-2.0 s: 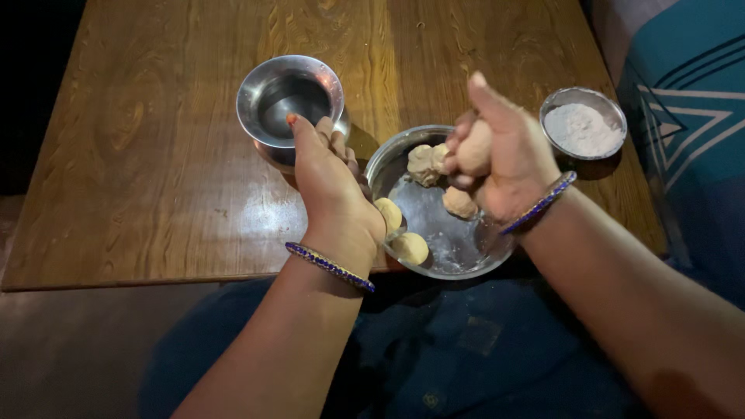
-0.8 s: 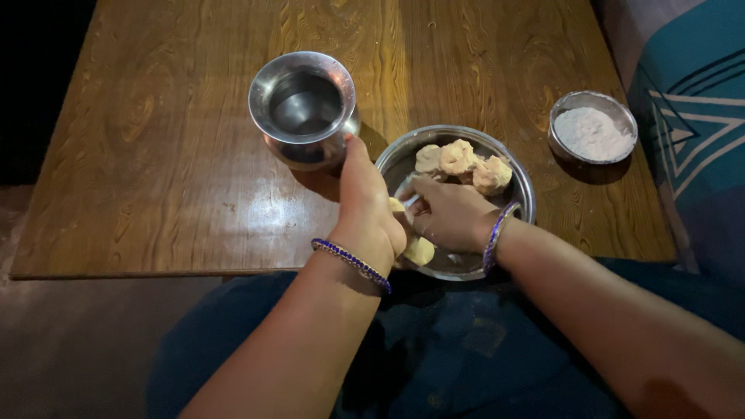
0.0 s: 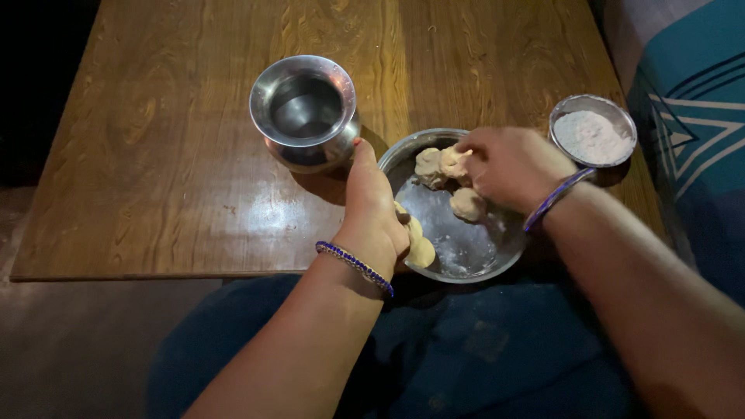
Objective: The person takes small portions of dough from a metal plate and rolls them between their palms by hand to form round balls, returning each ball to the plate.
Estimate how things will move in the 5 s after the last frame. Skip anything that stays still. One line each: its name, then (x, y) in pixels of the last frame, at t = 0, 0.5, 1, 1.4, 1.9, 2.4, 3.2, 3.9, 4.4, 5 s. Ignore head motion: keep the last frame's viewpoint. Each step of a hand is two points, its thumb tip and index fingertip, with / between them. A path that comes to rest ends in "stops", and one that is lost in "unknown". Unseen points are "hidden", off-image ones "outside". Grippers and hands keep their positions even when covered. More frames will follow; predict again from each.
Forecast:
dough portion: (456, 162) (448, 162) (438, 124) (427, 157) (408, 216) (442, 201) (417, 221) (464, 192) (466, 189) (444, 172)
left hand: (355, 135)/(399, 155) (379, 132)/(429, 149) (393, 118)/(413, 122) (426, 128)/(434, 164) (346, 130)/(370, 97) (397, 157)/(423, 120) (357, 144)/(393, 111) (405, 149)/(427, 111) (417, 142)/(421, 107) (462, 148)/(462, 120)
right hand: (470, 162)/(464, 149) (440, 183)/(453, 148) (447, 132)/(458, 115) (488, 75)/(470, 85) (422, 168)/(405, 136) (487, 128)/(445, 130) (449, 190)/(419, 157) (509, 105)/(450, 97) (505, 110)/(459, 76) (500, 102)/(505, 51)

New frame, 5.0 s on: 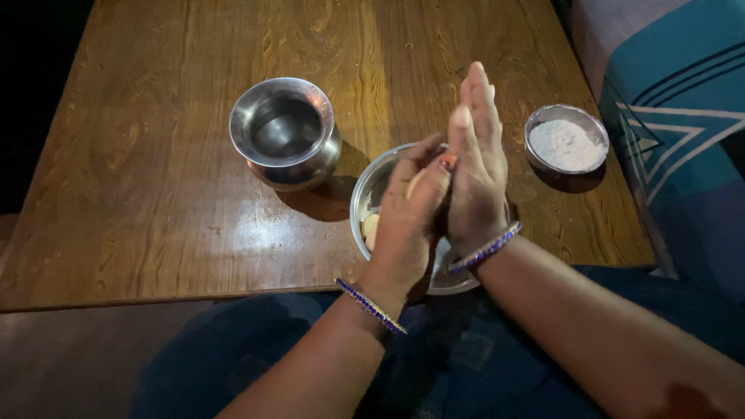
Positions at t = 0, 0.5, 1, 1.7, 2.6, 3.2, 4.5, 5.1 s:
dough portion: (417, 186) (425, 221) (432, 215) (431, 210) (419, 215) (429, 204) (429, 217) (439, 216)
left hand: (443, 159)/(443, 131) (381, 152)/(408, 126) (393, 168)/(400, 117) (390, 161)/(396, 129) (362, 168)/(380, 127) (388, 152)/(403, 127) (378, 161)/(386, 122) (397, 184)/(385, 118)
right hand: (476, 114)/(481, 65) (454, 124)/(422, 114) (464, 123)/(418, 118) (462, 138)/(412, 144) (453, 142)/(419, 114) (475, 134)/(438, 88) (481, 115)/(446, 105) (472, 131)/(439, 122)

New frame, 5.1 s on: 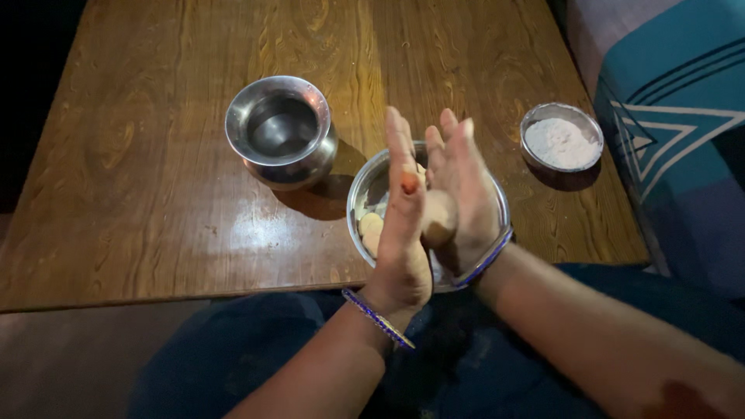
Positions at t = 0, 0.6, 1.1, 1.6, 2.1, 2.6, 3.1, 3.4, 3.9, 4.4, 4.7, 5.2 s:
dough portion: (438, 218) (409, 227) (419, 213) (432, 202) (435, 206) (432, 201) (426, 196) (422, 194) (408, 250) (409, 243) (437, 220) (439, 218)
left hand: (395, 186)/(383, 119) (362, 166)/(382, 131) (369, 165)/(386, 133) (372, 169)/(394, 133) (383, 172)/(405, 135) (379, 161)/(416, 140) (444, 162)/(439, 140) (462, 183)/(421, 132) (339, 147)/(359, 106) (335, 157)/(354, 113) (397, 177)/(400, 126) (397, 177)/(404, 126)
right hand: (470, 132)/(437, 124) (473, 156)/(411, 139) (448, 143)/(397, 139) (457, 132)/(396, 140) (471, 128)/(411, 135) (465, 133)/(441, 113) (472, 137)/(457, 98) (516, 91)/(481, 79) (443, 180)/(405, 140) (448, 186)/(411, 148) (493, 126)/(463, 110) (491, 113)/(457, 100)

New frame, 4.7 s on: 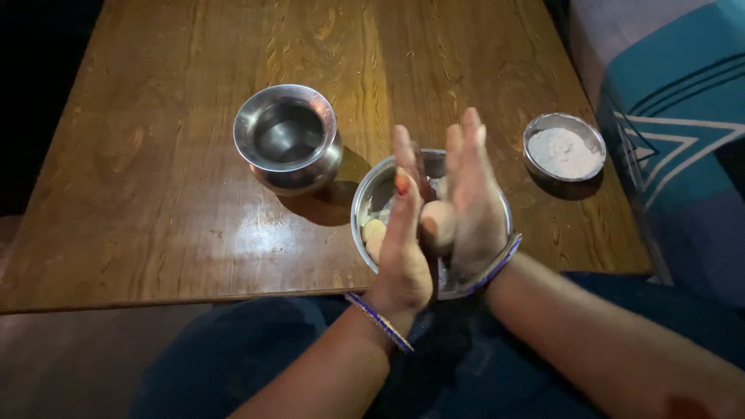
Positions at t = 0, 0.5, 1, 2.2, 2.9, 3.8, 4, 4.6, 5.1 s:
dough portion: (438, 225) (440, 223) (438, 214) (428, 181) (446, 208) (396, 186) (414, 211) (419, 212) (419, 215)
left hand: (398, 181)/(402, 131) (398, 181)/(406, 131) (394, 168)/(395, 128) (357, 161)/(383, 150) (380, 156)/(407, 155) (427, 162)/(430, 171) (394, 162)/(412, 135) (367, 177)/(399, 136) (362, 180)/(399, 138)
right hand: (493, 133)/(464, 116) (491, 120)/(458, 106) (488, 121)/(447, 98) (436, 142)/(407, 152) (440, 128)/(442, 192) (496, 104)/(457, 104) (447, 136)/(411, 131) (452, 134)/(426, 127) (448, 143)/(431, 122)

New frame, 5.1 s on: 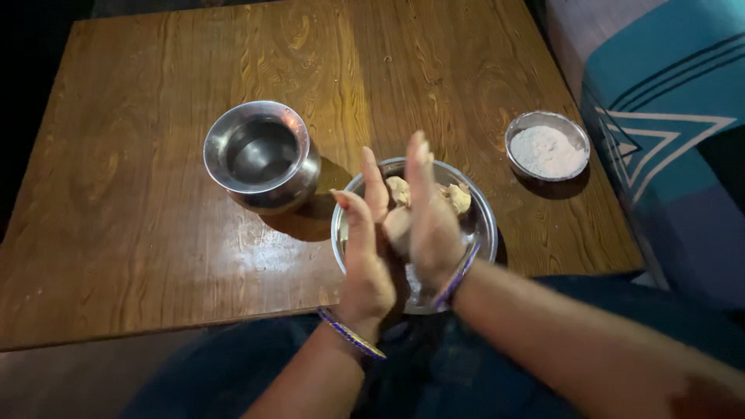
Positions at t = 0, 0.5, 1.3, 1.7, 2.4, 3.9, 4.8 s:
dough portion: (398, 228) (413, 228) (394, 251) (392, 248) (421, 220) (386, 255) (398, 259)
left hand: (333, 199)/(373, 152) (349, 201)/(384, 155) (328, 187)/(356, 159) (332, 181)/(356, 154) (382, 190)/(431, 179) (336, 177)/(373, 153) (339, 170)/(375, 147)
right hand: (421, 155)/(406, 133) (443, 155)/(423, 136) (410, 215)/(392, 186) (420, 200)/(391, 185) (417, 182)/(425, 132) (420, 219)/(397, 178) (413, 193)/(401, 139)

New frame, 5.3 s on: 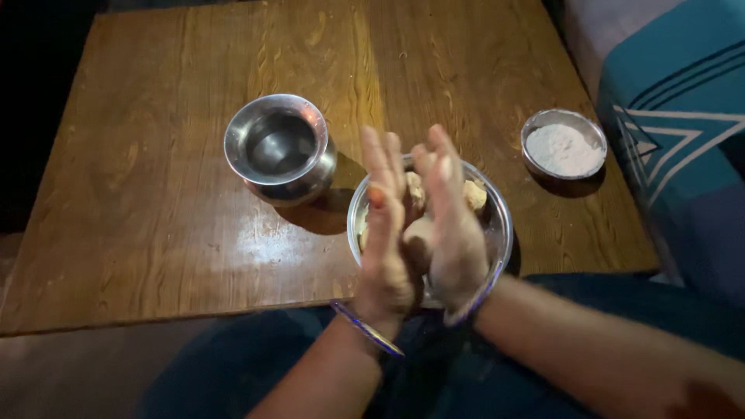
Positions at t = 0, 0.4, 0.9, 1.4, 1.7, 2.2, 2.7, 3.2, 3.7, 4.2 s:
dough portion: (420, 241) (434, 237) (435, 237) (425, 237) (415, 242) (419, 231) (449, 199) (417, 176) (443, 213) (434, 185)
left hand: (368, 196)/(363, 130) (393, 209)/(387, 133) (405, 211)/(389, 117) (372, 200)/(361, 120) (326, 182)/(354, 134) (342, 170)/(359, 127) (339, 166)/(359, 159) (346, 163)/(374, 168) (342, 166)/(369, 158) (343, 167)/(369, 156)
right hand: (456, 162)/(443, 136) (481, 156)/(451, 137) (490, 164)/(450, 133) (444, 195)/(439, 136) (451, 202)/(432, 144) (452, 166)/(390, 164) (454, 138)/(438, 179) (427, 144)/(394, 170) (426, 140)/(436, 191) (425, 126)/(384, 163)

